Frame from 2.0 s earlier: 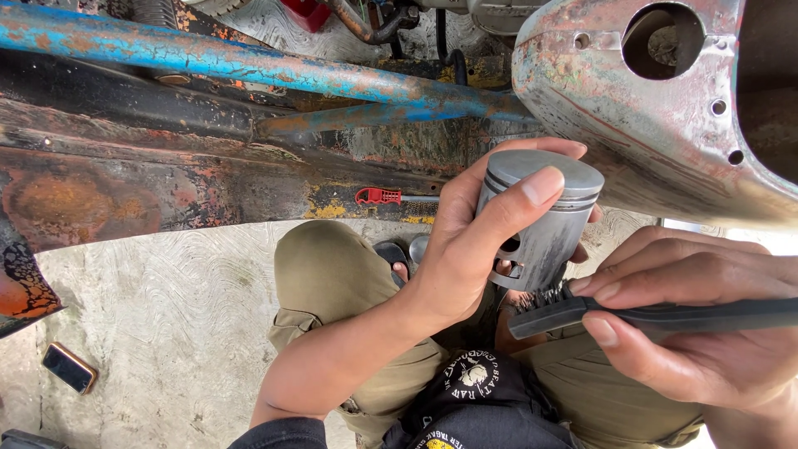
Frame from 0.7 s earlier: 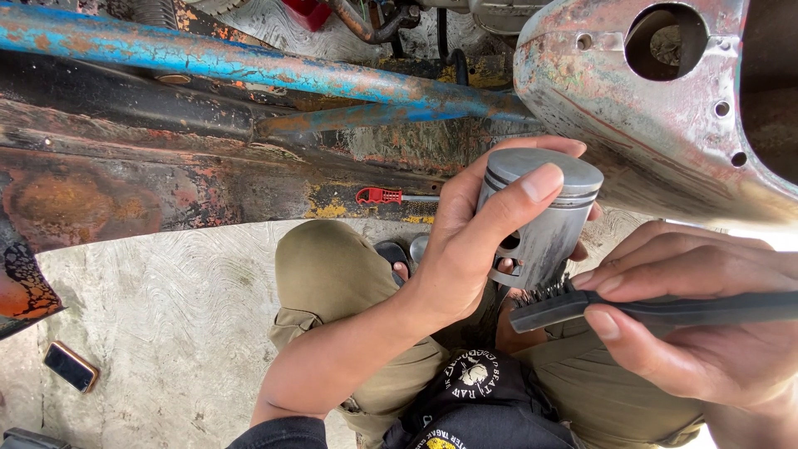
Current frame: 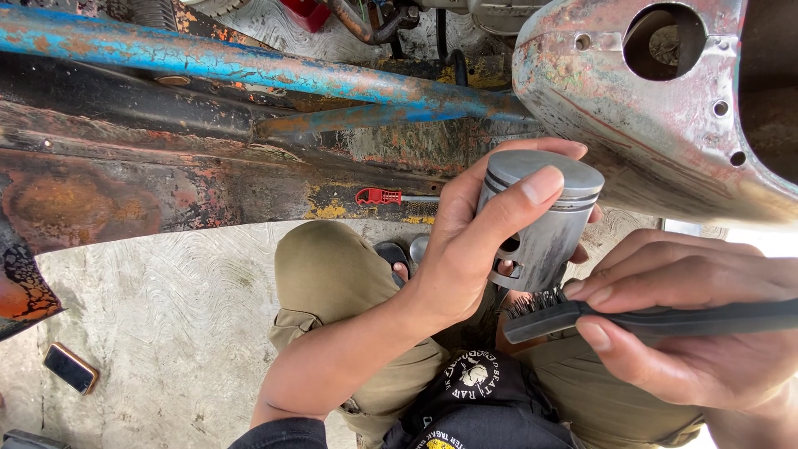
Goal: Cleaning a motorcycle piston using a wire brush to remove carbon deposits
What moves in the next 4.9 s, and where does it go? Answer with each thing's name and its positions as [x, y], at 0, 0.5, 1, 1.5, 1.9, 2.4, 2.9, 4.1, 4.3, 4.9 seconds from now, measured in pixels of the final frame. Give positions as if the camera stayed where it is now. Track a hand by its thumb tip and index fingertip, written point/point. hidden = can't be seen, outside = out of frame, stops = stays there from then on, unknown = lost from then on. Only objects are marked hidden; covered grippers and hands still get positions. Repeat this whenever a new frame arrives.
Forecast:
black wire brush: [651, 321] [651, 317] [654, 314] [652, 320] [656, 313] [657, 313] [662, 309] [688, 280] [657, 319] [681, 290]
left hand: [547, 181]/[579, 156] [547, 184]/[576, 156] [545, 181]/[577, 156] [547, 183]/[578, 157] [545, 182]/[580, 154] [549, 187]/[580, 158] [551, 184]/[580, 156] [555, 191]/[583, 163] stops
right hand: [580, 318]/[592, 293] [588, 313]/[598, 291] [592, 308]/[604, 288] [583, 315]/[599, 293] [595, 308]/[609, 287] [599, 310]/[613, 285] [615, 311]/[631, 287] [667, 284]/[686, 260] [594, 322]/[606, 294] [650, 300]/[662, 273]

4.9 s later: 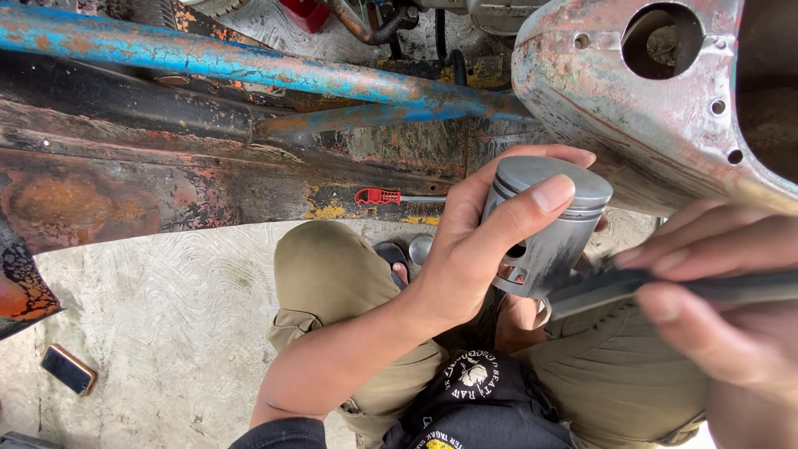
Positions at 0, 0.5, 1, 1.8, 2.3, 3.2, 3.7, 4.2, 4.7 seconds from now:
black wire brush: [680, 287] [659, 313] [686, 274] [660, 311] [670, 304] [672, 298] [663, 311] [680, 287] [657, 325]
right hand: [648, 297]/[661, 271] [607, 322]/[622, 290] [671, 281]/[690, 259] [611, 325]/[613, 290] [624, 314]/[630, 281] [624, 309]/[634, 279] [604, 320]/[610, 289] [639, 296]/[644, 268] [582, 330]/[592, 301]

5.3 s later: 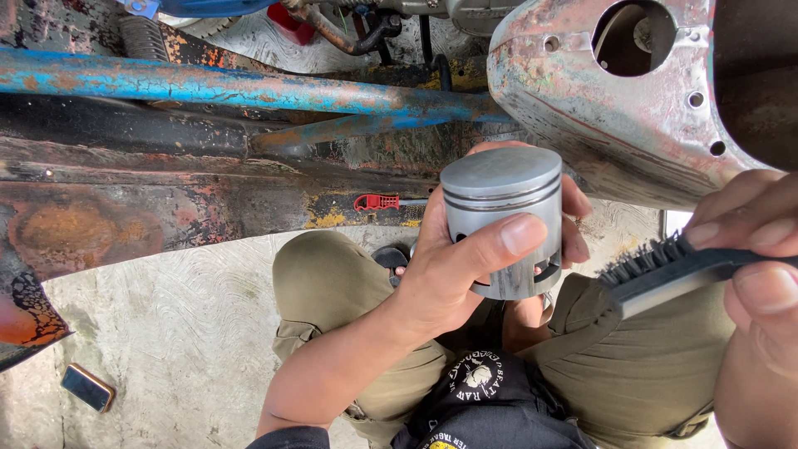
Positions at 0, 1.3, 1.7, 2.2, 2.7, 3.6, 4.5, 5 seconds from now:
grey metal piston: [504, 221] [498, 229] [492, 229] [491, 227] [493, 228] [518, 244] [544, 253] [544, 242]
black wire brush: [711, 263] [676, 271] [667, 287] [657, 299] [674, 270] [662, 309] [699, 268] [671, 306]
left hand: [532, 230]/[544, 172] [514, 238]/[520, 158] [504, 237]/[504, 156] [502, 222]/[504, 156] [502, 226]/[507, 158] [516, 236]/[551, 179] [542, 234]/[559, 189] [538, 220]/[555, 161]
right hand: [752, 278]/[759, 243] [646, 279]/[660, 251] [622, 303]/[634, 272] [610, 307]/[619, 279] [647, 278]/[666, 251] [613, 318]/[631, 290] [703, 281]/[720, 252] [630, 311]/[640, 285]

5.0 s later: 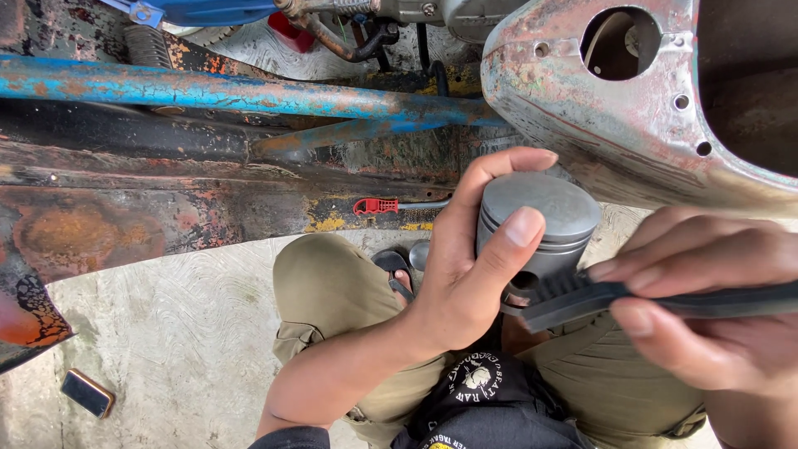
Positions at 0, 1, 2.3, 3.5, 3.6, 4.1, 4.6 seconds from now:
grey metal piston: [535, 241] [522, 255] [514, 254] [510, 250] [510, 252] [515, 252] [521, 243]
black wire brush: [661, 303] [682, 266] [682, 265] [679, 261] [669, 277] [675, 274] [670, 280]
left hand: [528, 218]/[546, 163] [533, 244]/[526, 189] [516, 226]/[550, 181] [507, 214]/[547, 177] [510, 214]/[547, 179] [517, 213]/[553, 180] [553, 254]/[538, 173]
right hand: [622, 308]/[631, 283] [676, 275]/[697, 247] [679, 268]/[701, 248] [669, 262]/[684, 244] [636, 287]/[646, 263] [657, 276]/[672, 252] [639, 288]/[656, 264]

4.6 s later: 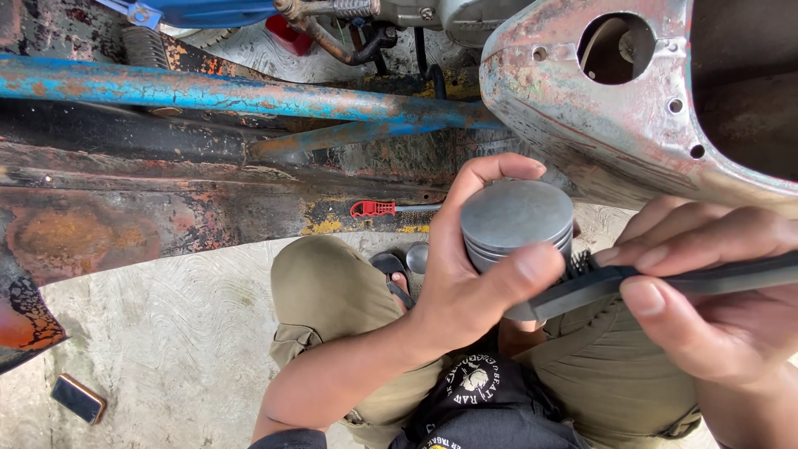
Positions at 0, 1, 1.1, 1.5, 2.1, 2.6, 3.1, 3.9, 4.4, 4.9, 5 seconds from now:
grey metal piston: [519, 243] [539, 248] [541, 246] [537, 249] [536, 251] [535, 268] [538, 265] [532, 250] [539, 236] [519, 235] [520, 242]
black wire brush: [665, 281] [699, 268] [697, 268] [710, 255] [717, 245] [738, 234] [730, 256] [707, 272] [674, 308] [726, 208] [743, 199]
left hand: [551, 254]/[535, 175] [606, 301]/[546, 174] [604, 301]/[548, 174] [602, 303]/[544, 178] [610, 307]/[546, 175] [612, 335]/[562, 185] [616, 331]/[558, 181] [608, 306]/[511, 160] [595, 283]/[495, 163] [590, 277]/[513, 158] [588, 287]/[504, 148]
right hand: [634, 288]/[650, 265] [669, 271]/[683, 253] [675, 271]/[693, 249] [708, 257]/[729, 239] [717, 246]/[739, 226] [731, 235]/[750, 212] [725, 259]/[741, 235] [696, 270]/[713, 254] [619, 292]/[651, 284] [715, 199]/[743, 197] [758, 196]/[783, 182]

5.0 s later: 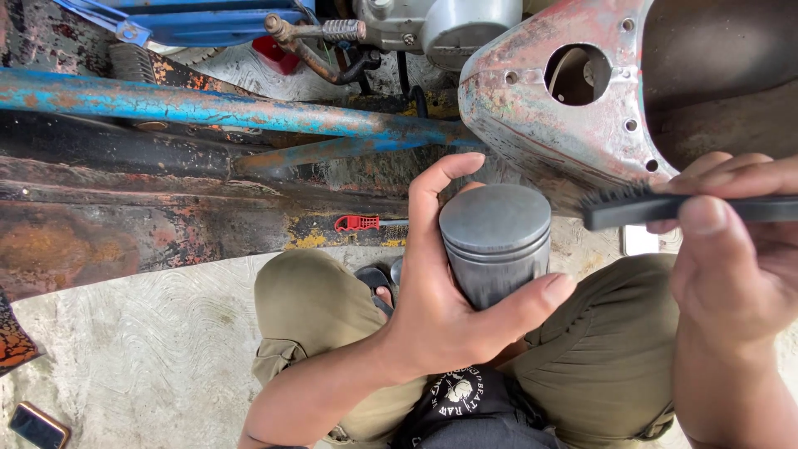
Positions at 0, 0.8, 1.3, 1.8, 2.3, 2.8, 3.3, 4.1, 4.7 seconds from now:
grey metal piston: [496, 244] [509, 263] [508, 256] [500, 251] [502, 250] [501, 250] [505, 255] [506, 254] [510, 251]
black wire brush: [691, 207] [701, 238] [696, 227] [685, 236] [685, 249] [684, 243] [683, 237] [683, 256] [675, 271]
left hand: [557, 284]/[481, 160] [562, 337]/[536, 209] [578, 345]/[528, 206] [570, 328]/[524, 205] [572, 324]/[521, 196] [572, 327]/[523, 200] [580, 336]/[528, 203] [575, 330]/[529, 200] [579, 322]/[533, 200]
right hand: [703, 204]/[722, 192] [682, 253]/[673, 230] [691, 238]/[675, 214] [677, 247]/[685, 223] [689, 261]/[682, 239] [693, 245]/[673, 233] [692, 236]/[675, 227] [693, 262]/[687, 241] [672, 276]/[676, 255]

